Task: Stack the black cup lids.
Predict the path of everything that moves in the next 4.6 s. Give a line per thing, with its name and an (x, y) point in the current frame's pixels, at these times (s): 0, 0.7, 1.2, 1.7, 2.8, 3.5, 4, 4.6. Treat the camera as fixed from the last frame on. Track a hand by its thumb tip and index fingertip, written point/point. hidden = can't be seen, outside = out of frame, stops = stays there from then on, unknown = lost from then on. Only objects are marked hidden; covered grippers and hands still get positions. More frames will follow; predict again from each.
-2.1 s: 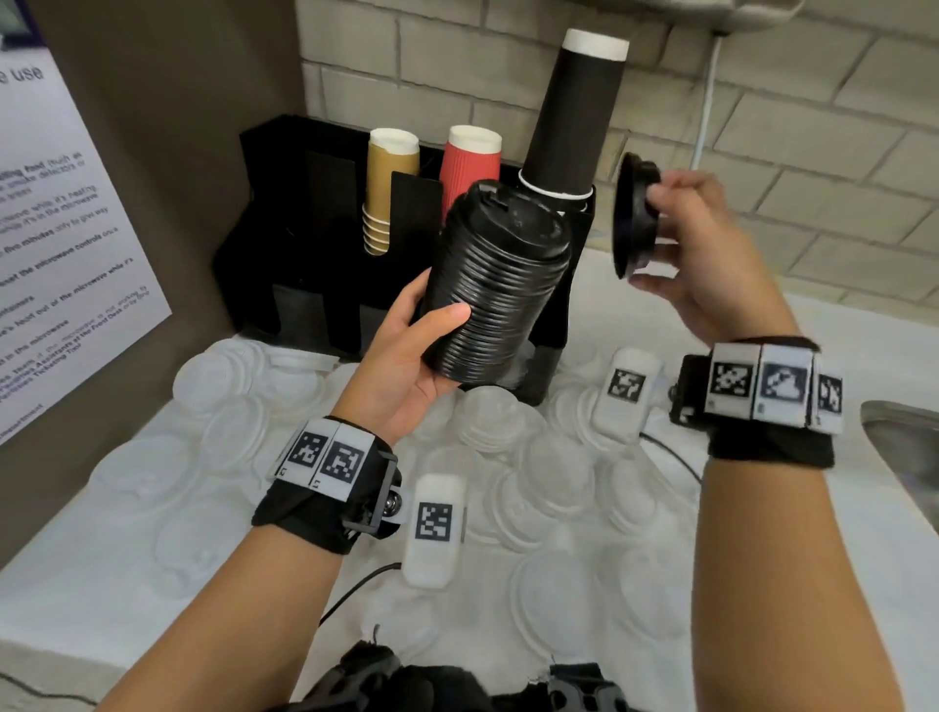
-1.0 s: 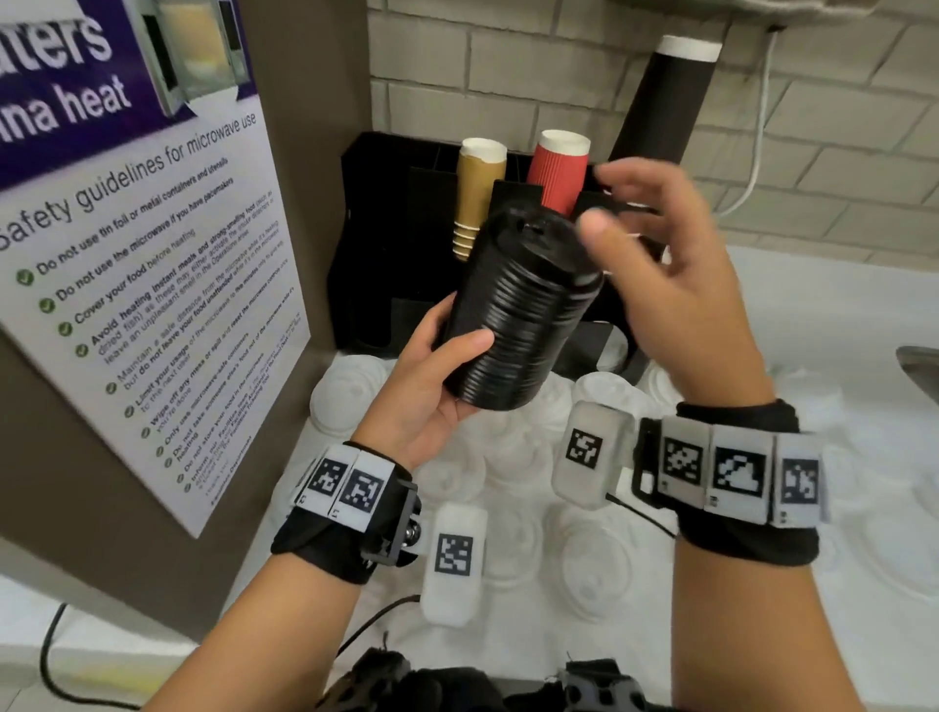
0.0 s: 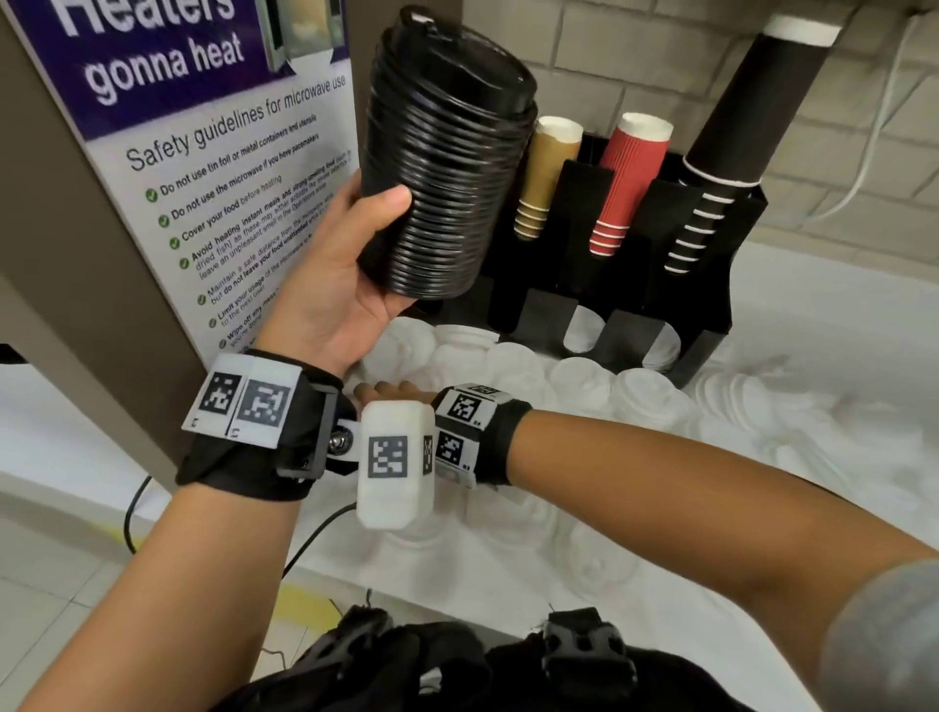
stack of black cup lids: (445, 159) (456, 158) (454, 167) (458, 162) (502, 245) (405, 375) (380, 434) (380, 443)
left hand: (406, 194)/(412, 175) (414, 197)/(419, 172) (415, 205)/(423, 178) (417, 200)/(423, 175) (505, 290)/(447, 230) (438, 339)/(401, 287) (437, 355)/(410, 351) (417, 354)/(409, 380)
right hand: (383, 437)/(364, 401) (522, 425)/(478, 351) (428, 520)/(373, 451) (404, 455)/(362, 398) (530, 316)/(532, 234) (440, 430)/(424, 351) (397, 465)/(389, 392) (413, 455)/(417, 420)

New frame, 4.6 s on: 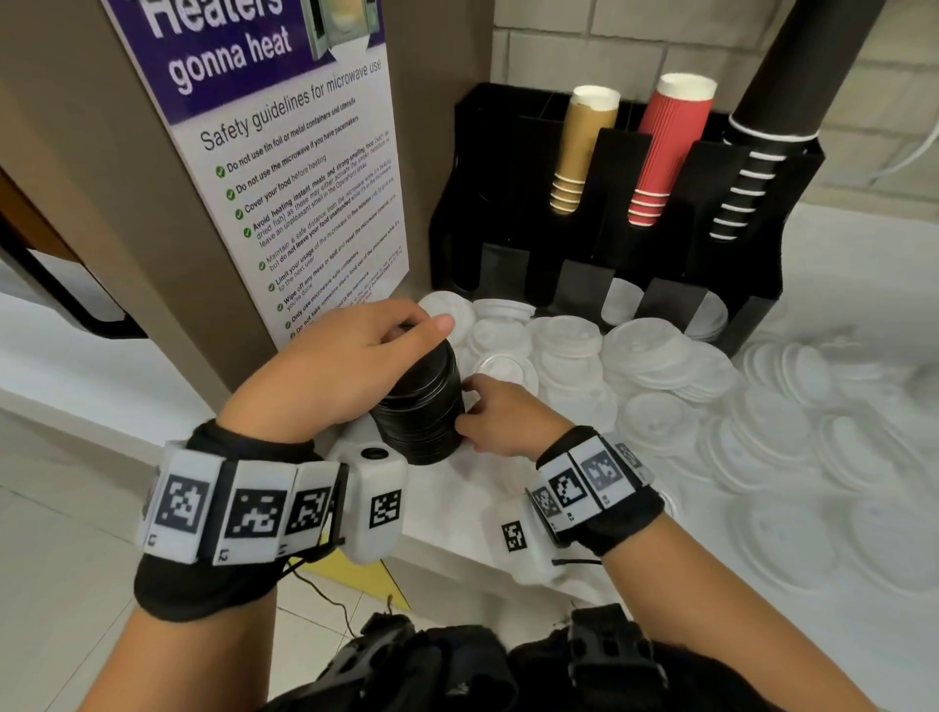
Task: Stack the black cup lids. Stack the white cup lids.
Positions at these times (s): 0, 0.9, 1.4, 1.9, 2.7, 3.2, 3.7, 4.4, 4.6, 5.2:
stack of black cup lids: (420, 404) (396, 346) stops
stack of white cup lids: (621, 301) hidden hidden (624, 296) (562, 215) (480, 189) (443, 210) (462, 217) (467, 220) (498, 241)
large white cup lid: (548, 470) (548, 470) (548, 470) (548, 470) (548, 470) (548, 470) (548, 470) (548, 470) (528, 456) (517, 244)
left hand: (449, 313)/(444, 341) (485, 247)/(483, 246) (498, 220)/(504, 205) (517, 208)/(527, 194) (598, 246)/(551, 150) (505, 189)/(451, 150) (432, 180)/(446, 151) (448, 184)/(465, 152) (451, 180)/(474, 156) (497, 196)/(516, 180)
right hand: (451, 419)/(455, 389) (562, 251)/(567, 249) unknown

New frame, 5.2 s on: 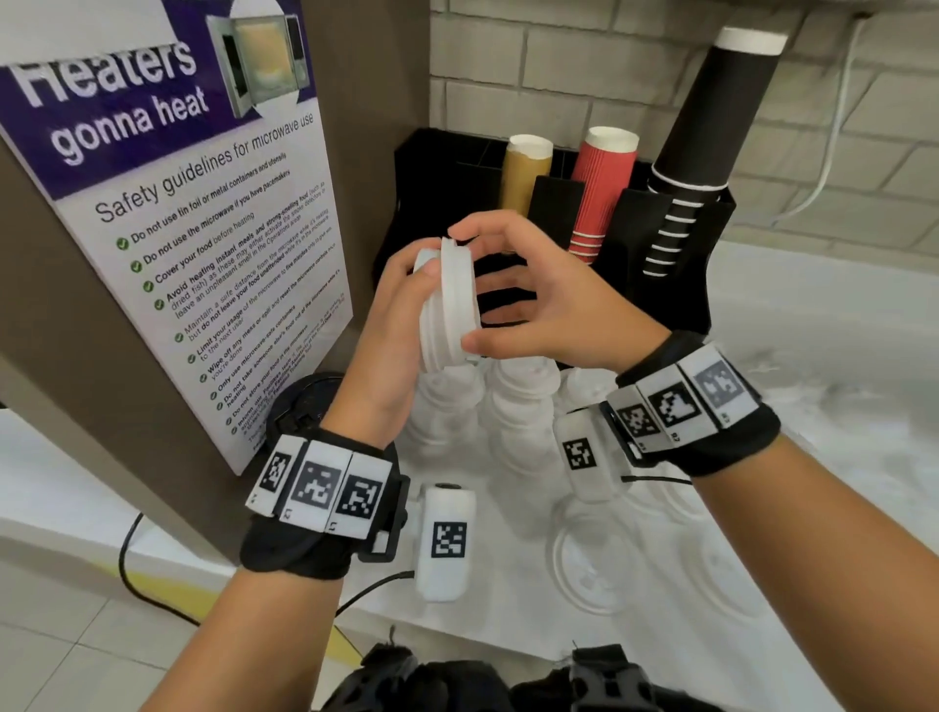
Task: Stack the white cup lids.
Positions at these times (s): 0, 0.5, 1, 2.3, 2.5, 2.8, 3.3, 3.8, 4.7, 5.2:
stack of white cup lids: (440, 307) (444, 306) (419, 290) (453, 302) (471, 320) (496, 332) (487, 318) (394, 266) (400, 275) (437, 299)
large white cup lid: (594, 564) (594, 564) (593, 574) (559, 500) (545, 395) (527, 326) hidden hidden hidden hidden
white cup lid: hidden hidden hidden hidden hidden hidden hidden (451, 417) (474, 391) (472, 297)
left hand: (438, 256)/(457, 236) (468, 273)/(453, 239) (440, 261)/(417, 222) (461, 264)/(462, 230) (479, 277)/(485, 255) (509, 291)/(516, 271) (494, 276)/(486, 255) (389, 224)/(396, 204) (404, 235)/(398, 218) (427, 251)/(430, 233)
right hand: (463, 341)/(453, 242) (454, 349)/(467, 241) (641, 621)/(533, 551) (574, 549)/(517, 461) (546, 437)/(540, 349) (534, 366)/(530, 276) (499, 336)/(502, 256) (443, 469)/(436, 422) (465, 409)/(451, 357) (465, 320)/(477, 245)

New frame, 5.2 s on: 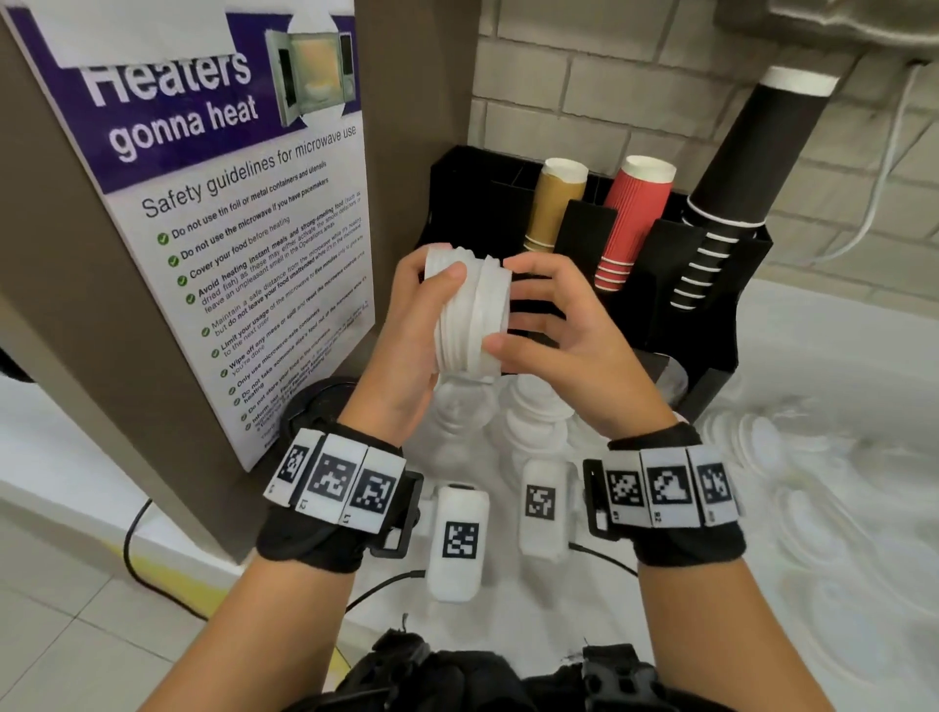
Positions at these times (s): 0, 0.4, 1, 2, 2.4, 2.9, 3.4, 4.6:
stack of white cup lids: (459, 314) (485, 320) (420, 278) (391, 272) (384, 275) (383, 278) (389, 271) (509, 328)
white cup lid: (494, 316) (514, 317) hidden hidden hidden hidden hidden hidden
white cup lid: hidden hidden hidden (402, 375) (402, 375) (402, 375) (414, 327) hidden
left hand: (453, 266)/(458, 249) (491, 282)/(498, 257) (417, 232)/(417, 219) (390, 229)/(385, 206) (380, 230)/(377, 209) (380, 235)/(377, 213) (393, 228)/(380, 203) (521, 291)/(513, 262)
right hand: (486, 338)/(504, 265) (507, 339)/(520, 264) (448, 311)/(442, 307) (418, 405)/(387, 351) (435, 405)/(404, 355) (414, 402)/(379, 362) (403, 352)/(411, 282) (534, 339)/(547, 268)

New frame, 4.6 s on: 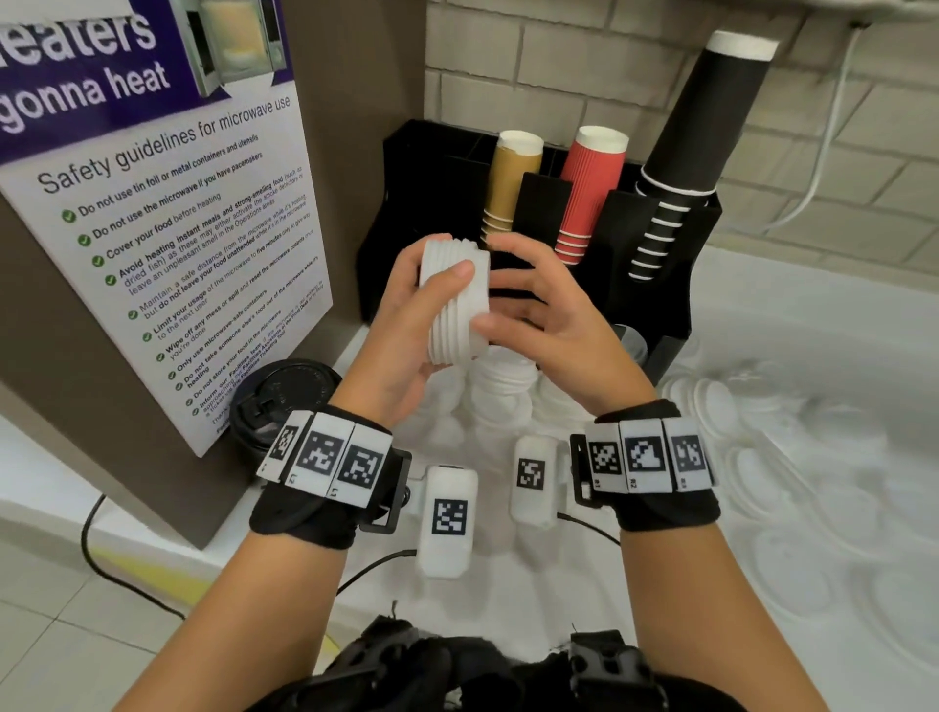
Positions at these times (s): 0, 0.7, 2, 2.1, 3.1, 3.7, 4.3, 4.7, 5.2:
stack of white cup lids: (455, 301) (360, 280) (427, 285) (422, 284) (461, 300) (417, 275) (414, 281) (394, 271) (435, 309)
white cup lid: hidden hidden (487, 441) (478, 423) (488, 300) hidden hidden hidden hidden
white cup lid: hidden hidden hidden hidden (490, 378) (467, 368) (457, 351) (451, 339) (498, 301)
left hand: (463, 263)/(458, 235) (357, 241)/(353, 215) (431, 252)/(420, 221) (426, 249)/(417, 220) (462, 263)/(456, 240) (420, 242)/(405, 214) (420, 248)/(403, 219) (396, 237)/(379, 209) (439, 274)/(430, 250)
right hand: (478, 311)/(490, 240) (430, 365)/(421, 325) (494, 468)/(471, 403) (484, 453)/(458, 390) (490, 335)/(485, 251) (460, 372)/(442, 351) (472, 411)/(441, 360) (454, 378)/(439, 306) (507, 292)/(499, 242)

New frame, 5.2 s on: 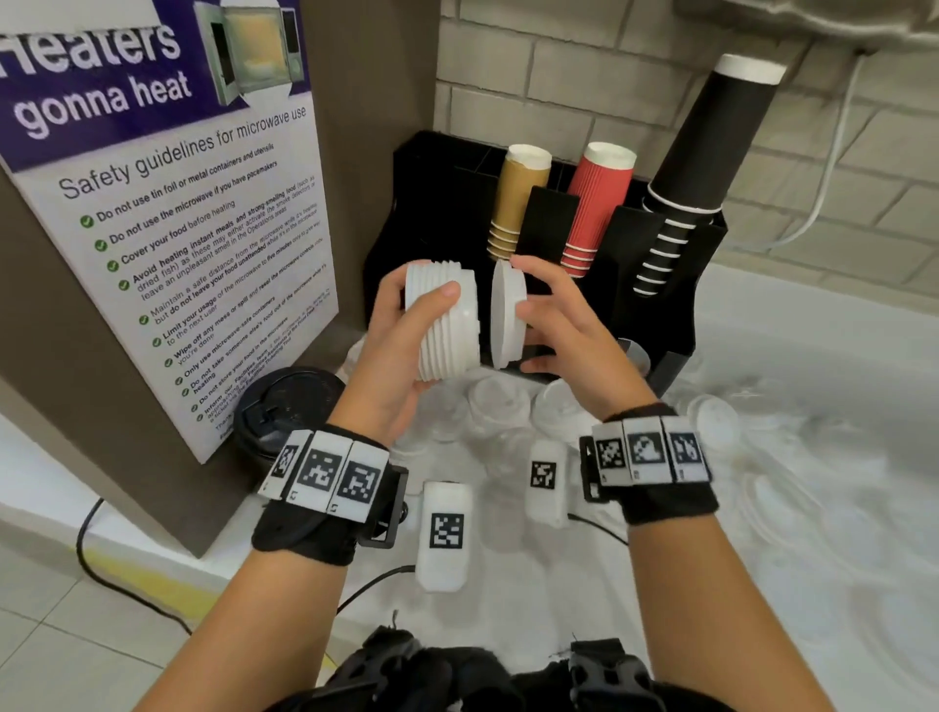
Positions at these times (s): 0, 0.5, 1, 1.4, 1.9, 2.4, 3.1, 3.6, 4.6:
stack of white cup lids: (443, 320) (476, 340) (449, 328) (429, 314) (414, 298) (445, 295) (456, 301) (498, 334) (511, 333)
white cup lid: (506, 314) (506, 341) hidden hidden hidden hidden hidden hidden hidden
white cup lid: hidden (523, 457) (523, 457) (514, 458) (529, 444) (585, 481) stops
white cup lid: hidden hidden (574, 408) (574, 408) (574, 408) (574, 408) (560, 410) (600, 336) hidden
left hand: (449, 286)/(439, 261) (481, 310)/(469, 281) (461, 300)/(443, 272) (436, 286)/(418, 253) (418, 268)/(400, 236) (455, 267)/(436, 235) (465, 272)/(444, 238) (513, 309)/(495, 273) (526, 315)/(503, 276)
right hand: (515, 305)/(509, 255) (506, 358)/(504, 290) (525, 343)/(522, 326) (502, 491)/(500, 420) (524, 465)/(497, 409) (592, 467)/(567, 424) (544, 432)/(553, 373) (580, 335)/(583, 284) (611, 320)/(612, 280)

